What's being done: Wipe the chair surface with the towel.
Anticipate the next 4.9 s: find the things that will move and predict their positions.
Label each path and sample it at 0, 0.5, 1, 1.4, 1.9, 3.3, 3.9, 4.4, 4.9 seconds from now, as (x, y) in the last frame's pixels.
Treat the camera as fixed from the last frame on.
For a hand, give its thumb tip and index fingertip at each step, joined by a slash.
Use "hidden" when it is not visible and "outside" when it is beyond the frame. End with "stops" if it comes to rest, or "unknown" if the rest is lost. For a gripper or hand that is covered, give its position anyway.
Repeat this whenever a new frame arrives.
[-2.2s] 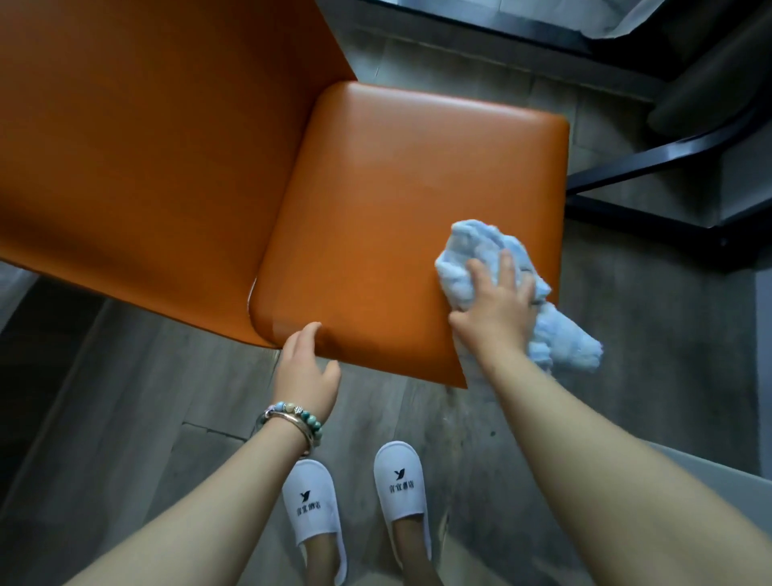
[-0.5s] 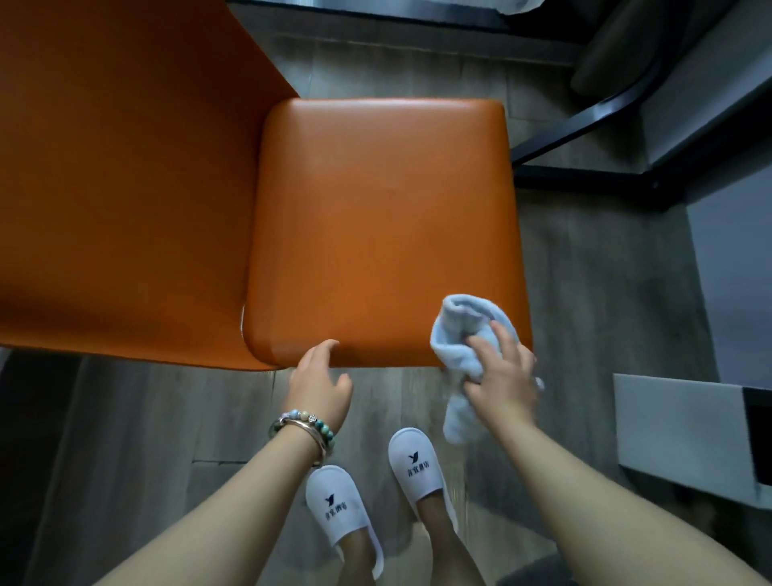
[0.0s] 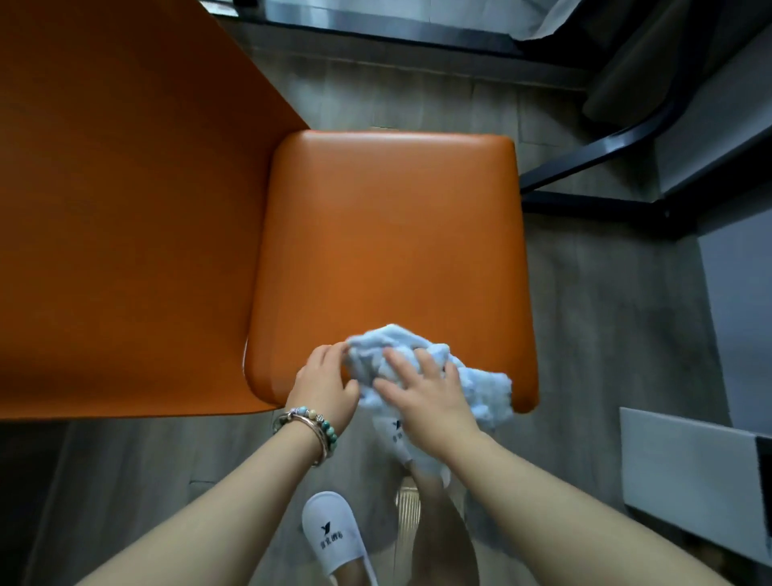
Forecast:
light blue towel: (425, 375) (470, 223) (513, 175) (542, 325) (560, 390) (376, 137) (400, 164) (414, 255) (388, 278)
left hand: (351, 377)/(348, 341) (393, 260)/(379, 225) (422, 246)/(399, 206) (427, 265)/(407, 222) (423, 284)/(408, 238) (357, 223)/(291, 188) (356, 224)/(291, 186) (328, 270)/(304, 229) (296, 312)/(270, 279)
right hand: (409, 427)/(385, 383) (444, 216)/(429, 210) (514, 152)/(512, 131) (526, 276)/(527, 287) (529, 337)/(520, 347) (328, 139)/(322, 128) (355, 165)/(355, 149) (392, 282)/(371, 274) (369, 303)/(346, 295)

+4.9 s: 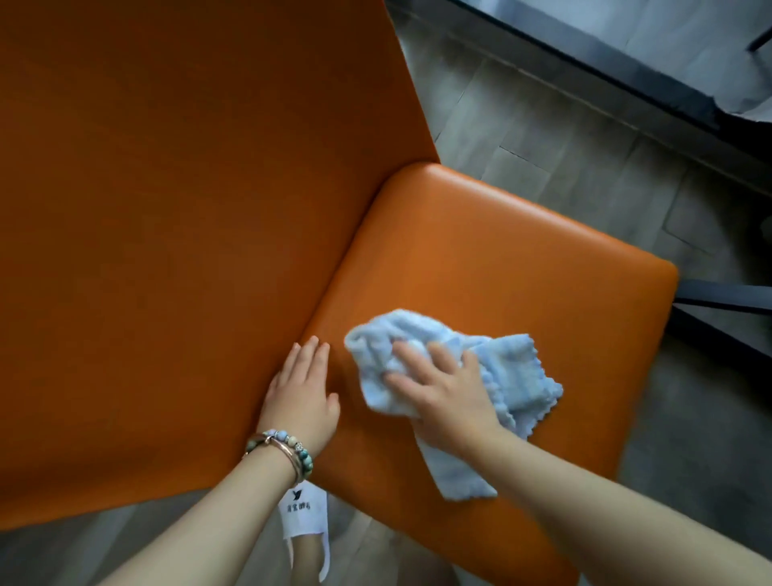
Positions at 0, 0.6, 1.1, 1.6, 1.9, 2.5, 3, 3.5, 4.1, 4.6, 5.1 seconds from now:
light blue towel: (451, 387) (451, 350) (483, 340) (468, 369) (404, 498) (342, 419) (341, 450) (399, 235) (359, 339) (344, 355) (335, 442)
left hand: (335, 381)/(323, 327) (343, 434)/(329, 370) (292, 454)/(332, 390) (282, 490)/(321, 431) outside/(290, 521) (204, 475)/(123, 422) (186, 462)/(146, 428) (220, 435)/(203, 429) (221, 438)/(213, 460) (223, 438)/(204, 422) (220, 445)/(199, 424)
right hand: (417, 405)/(396, 383) (419, 367)/(395, 341) (444, 329)/(438, 294) (425, 364)/(423, 323) (372, 537)/(348, 516) (298, 479)/(279, 437) (306, 510)/(285, 473) (365, 216)/(372, 177) (294, 342)/(291, 335) (286, 345)/(288, 326) (296, 407)/(296, 368)

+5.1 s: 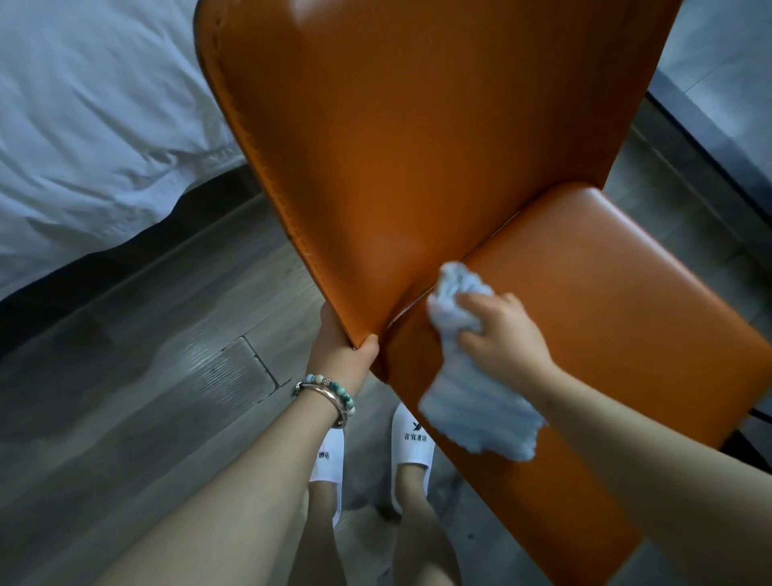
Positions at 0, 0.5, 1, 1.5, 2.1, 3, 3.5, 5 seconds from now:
light blue towel: (473, 369) (416, 468) (419, 450) (466, 296) (518, 251) (499, 280) (534, 268) (492, 320)
left hand: (374, 334)/(352, 313) (372, 333)/(347, 300) (373, 335)/(348, 298) (376, 332)/(352, 299) (375, 331)/(352, 302) (373, 329)/(348, 295) (373, 332)/(354, 305) (375, 336)/(356, 313)
right hand: (460, 326)/(452, 300) (407, 433)/(398, 400) (409, 420)/(411, 403) (412, 361)/(410, 345) (435, 295)/(429, 284) (433, 302)/(426, 299) (468, 272)/(464, 259) (397, 361)/(390, 317)

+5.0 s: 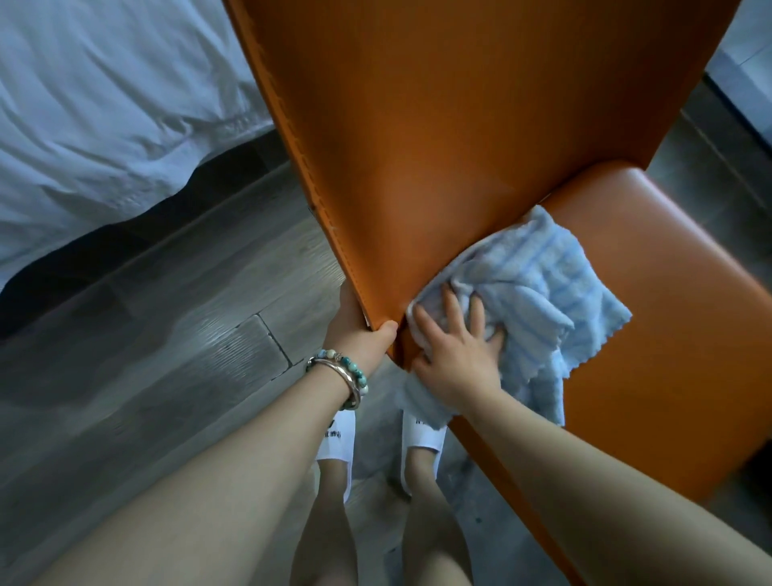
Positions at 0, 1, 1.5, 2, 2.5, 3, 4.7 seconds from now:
light blue towel: (519, 308) (497, 318) (605, 441) (693, 494) (532, 389) (623, 517) (396, 114)
left hand: (394, 319)/(374, 295) (369, 374)/(356, 333) (431, 406)/(434, 367) (470, 393)/(470, 356) (435, 370)/(438, 335) (434, 417)/(435, 381) outside
right hand: (415, 346)/(409, 300) (425, 411)/(417, 357) (510, 445)/(539, 390) (664, 480)/(686, 447) (461, 466)/(452, 423) outside/(568, 579) (441, 60)/(486, 6)

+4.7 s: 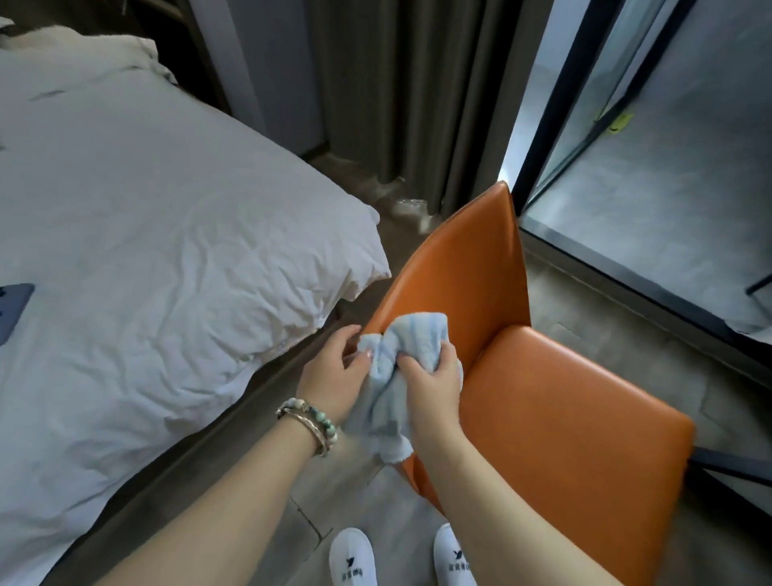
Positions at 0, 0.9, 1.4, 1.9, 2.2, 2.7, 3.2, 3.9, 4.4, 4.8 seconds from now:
light blue towel: (402, 375) (405, 401) (426, 414) (424, 397) (438, 433) (407, 432) (402, 315) (385, 284) (402, 279) (407, 256)
left hand: (365, 346)/(363, 327) (368, 353)/(364, 343) (370, 358)/(363, 350) (369, 359)/(361, 350) (370, 360)/(363, 355) (374, 358)/(369, 351) (385, 290)/(366, 259) (388, 282)/(403, 249) (423, 262)/(449, 246) (430, 244)/(458, 231)
right hand: (411, 359)/(419, 345) (392, 371)/(400, 370) (400, 395)/(402, 390) (412, 383)/(415, 380) (419, 430)/(422, 420) (394, 400)/(397, 399) (424, 258)/(418, 270) (440, 276)/(437, 270) (455, 312)/(453, 302) (464, 284)/(465, 277)

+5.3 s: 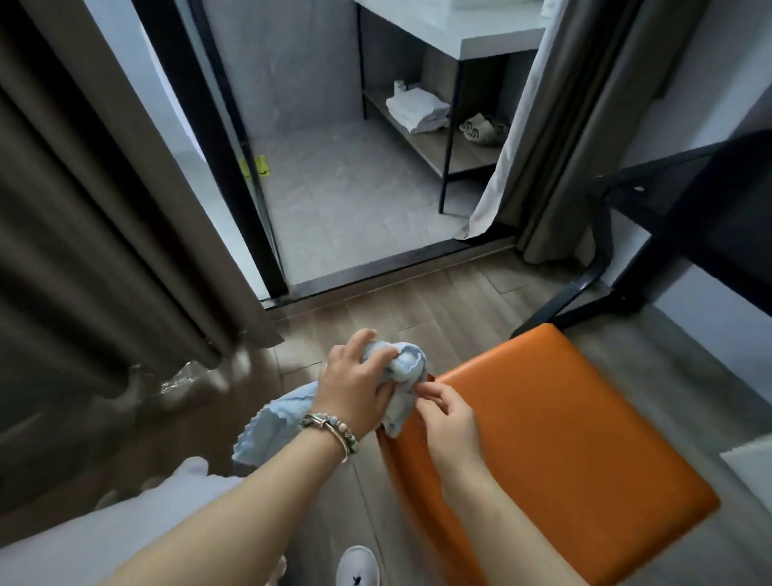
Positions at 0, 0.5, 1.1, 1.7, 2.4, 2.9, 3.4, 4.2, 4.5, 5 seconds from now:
light blue towel: (350, 396) (344, 332) (479, 326) (426, 426) (448, 444) (458, 483) (452, 463) outside (436, 420) (486, 519)
left hand: (393, 382)/(396, 355) (386, 326)/(394, 304) (477, 274)/(488, 272) (401, 349)/(412, 344) (395, 362)/(408, 358) (408, 366)/(419, 368) (406, 370)/(416, 370) (411, 370)/(418, 370) stops
right hand: (414, 402)/(406, 389) (448, 384)/(439, 370) (461, 314)/(478, 284) (417, 395)/(409, 389) (430, 410)/(434, 415) (430, 441)/(434, 451) (439, 421)/(437, 427) (491, 532)/(503, 566) (424, 378)/(426, 380) (463, 463)/(469, 483)

